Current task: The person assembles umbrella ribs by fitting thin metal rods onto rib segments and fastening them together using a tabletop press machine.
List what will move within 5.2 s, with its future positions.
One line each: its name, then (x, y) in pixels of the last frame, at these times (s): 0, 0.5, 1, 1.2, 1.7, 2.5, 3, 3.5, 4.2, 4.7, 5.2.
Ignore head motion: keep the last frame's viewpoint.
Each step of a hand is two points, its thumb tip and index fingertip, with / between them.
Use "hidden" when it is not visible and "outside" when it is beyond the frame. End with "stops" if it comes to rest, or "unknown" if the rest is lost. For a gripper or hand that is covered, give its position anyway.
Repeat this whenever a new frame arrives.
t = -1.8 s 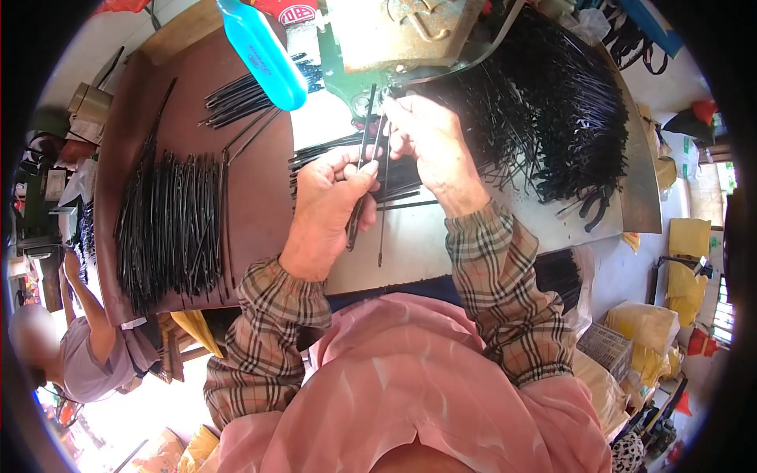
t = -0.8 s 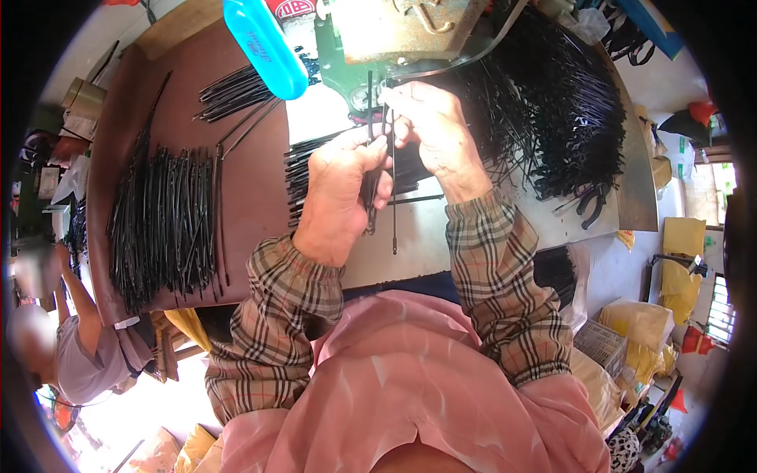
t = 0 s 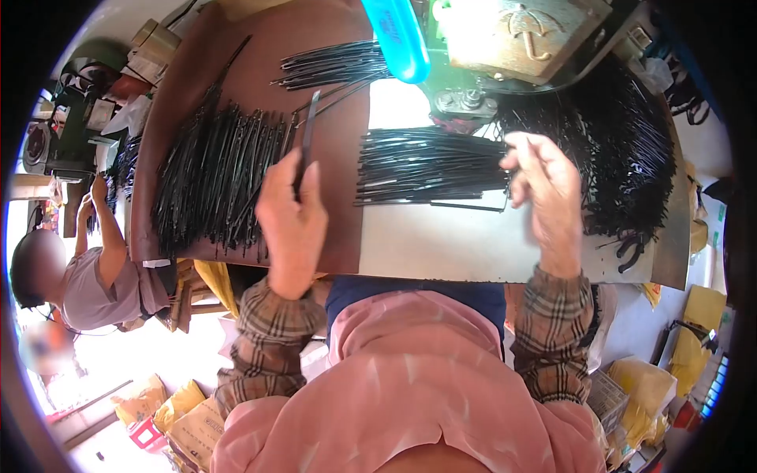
short black rib segment: (467, 207) (464, 206) (473, 197) (462, 192) (463, 189) (449, 122) (447, 114) (448, 116) (466, 99) (466, 99) (480, 118)
left hand: (308, 166)/(300, 149) (239, 175)/(231, 143) (335, 178)/(332, 160) (466, 208)/(466, 202) (477, 191)/(481, 190) (455, 137)/(457, 123) (445, 127)/(446, 114) (442, 129)/(444, 113) (424, 115)/(450, 97) (436, 119)/(457, 95) (447, 109)/(450, 99)
right hand: (520, 143)/(507, 141) (497, 212)/(501, 203) (500, 210)/(509, 207) (495, 205)/(506, 204) (516, 208)/(523, 211) (474, 152)/(474, 152) (486, 129)/(486, 129) (487, 125)/(486, 125) (488, 111)/(488, 112) (489, 111)/(489, 112) (501, 155)/(512, 116)

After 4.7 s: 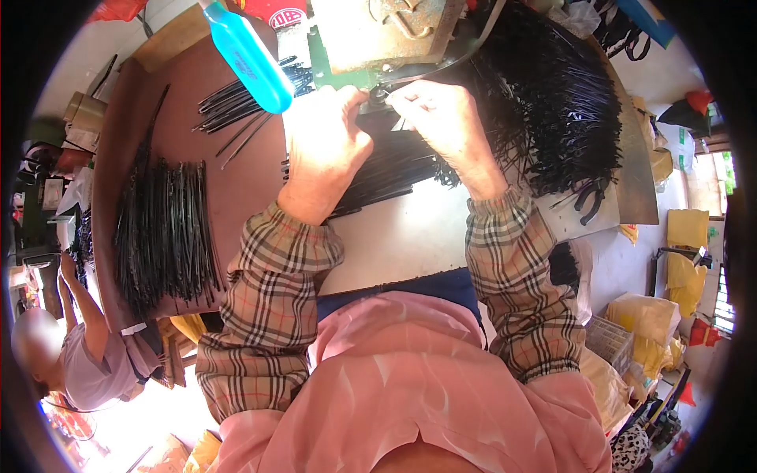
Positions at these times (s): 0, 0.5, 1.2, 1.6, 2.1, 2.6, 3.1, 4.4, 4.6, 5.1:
short black rib segment: (373, 97) (390, 112) (416, 135) (404, 135) (404, 143) (403, 140) (404, 123) (409, 116) (410, 118) (411, 123)
black folding umbrella rib: hidden hidden (248, 106) (335, 125) (349, 133) (351, 129) (354, 112) (375, 98) (376, 96) (359, 110)
left hand: (344, 127)/(360, 97) (346, 116)/(350, 104) (276, 117)/(275, 105) (339, 133)/(340, 115) (361, 138)/(361, 118) (364, 133)/(361, 110) (363, 113)/(363, 88) (355, 130)/(372, 91) (355, 130)/(372, 90) (348, 121)/(350, 92)
right hand: (397, 103)/(397, 104) (413, 146)/(420, 102) (404, 134)/(403, 134) (384, 123)/(380, 127) (383, 126)/(382, 132) (383, 123)/(382, 129) (390, 105)/(388, 116) (397, 103)/(395, 123) (397, 103)/(397, 123) (401, 102)/(394, 111)

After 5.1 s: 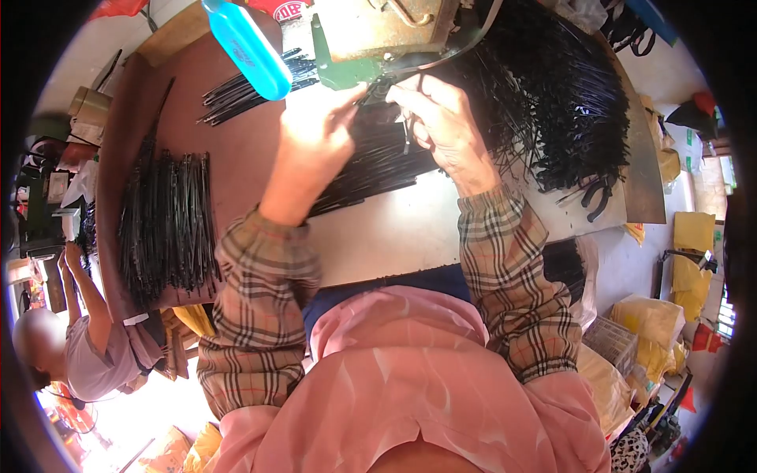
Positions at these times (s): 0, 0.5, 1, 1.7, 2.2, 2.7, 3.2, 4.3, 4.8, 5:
short black rib segment: (413, 114) (432, 120) (431, 114) (443, 120) (438, 121) (427, 116) (423, 105) (428, 83) stops
black folding umbrella rib: (361, 101) (359, 123) (367, 120) (382, 129) (385, 129) (360, 120) (356, 112) (361, 83) stops
left hand: (349, 112)/(351, 83) (352, 134)/(358, 118) (365, 129)/(365, 117) (375, 133)/(372, 130) (383, 133)/(377, 128) (357, 129)/(357, 120) (355, 117)/(355, 107) (340, 98)/(357, 81) (357, 82)/(360, 81) (364, 74)/(359, 80)
right hand: (403, 92)/(396, 101) (429, 115)/(429, 114) (425, 105)/(426, 107) (430, 112)/(433, 115) (437, 111)/(437, 112) (424, 102)/(426, 105) (419, 94)/(425, 96) (420, 74)/(425, 77) stops

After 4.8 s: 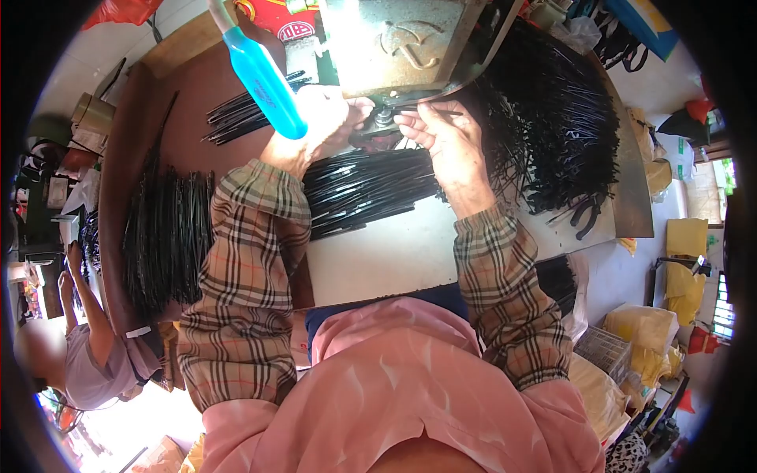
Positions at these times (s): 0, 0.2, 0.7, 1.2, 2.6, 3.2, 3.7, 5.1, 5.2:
short black rib segment: (428, 111) (428, 112) (434, 108) (427, 212) (381, 157) (376, 159) (380, 142) (375, 154) (375, 153)
black folding umbrella rib: (367, 111) (367, 112) (368, 108) (354, 195) (367, 195) (364, 195) (369, 185) (358, 174) (360, 173)
thin black metal rod: hidden hidden hidden hidden (398, 219) (397, 216) (400, 205) (378, 201) (379, 199)
left hand: (363, 112)/(365, 110) (369, 104)/(364, 109) (360, 110)/(359, 113) (338, 188)/(338, 176) (387, 164)/(384, 132) (383, 163)/(383, 132) (387, 144)/(381, 114) (372, 188)/(380, 175) (373, 187)/(379, 175)
right hand: (425, 103)/(425, 106) (425, 103)/(425, 106) (428, 98)/(426, 100) (432, 209)/(433, 210) (394, 141)/(389, 144) (390, 139)/(384, 142) (393, 121)/(385, 127) (381, 123)/(378, 131) (382, 122)/(379, 130)

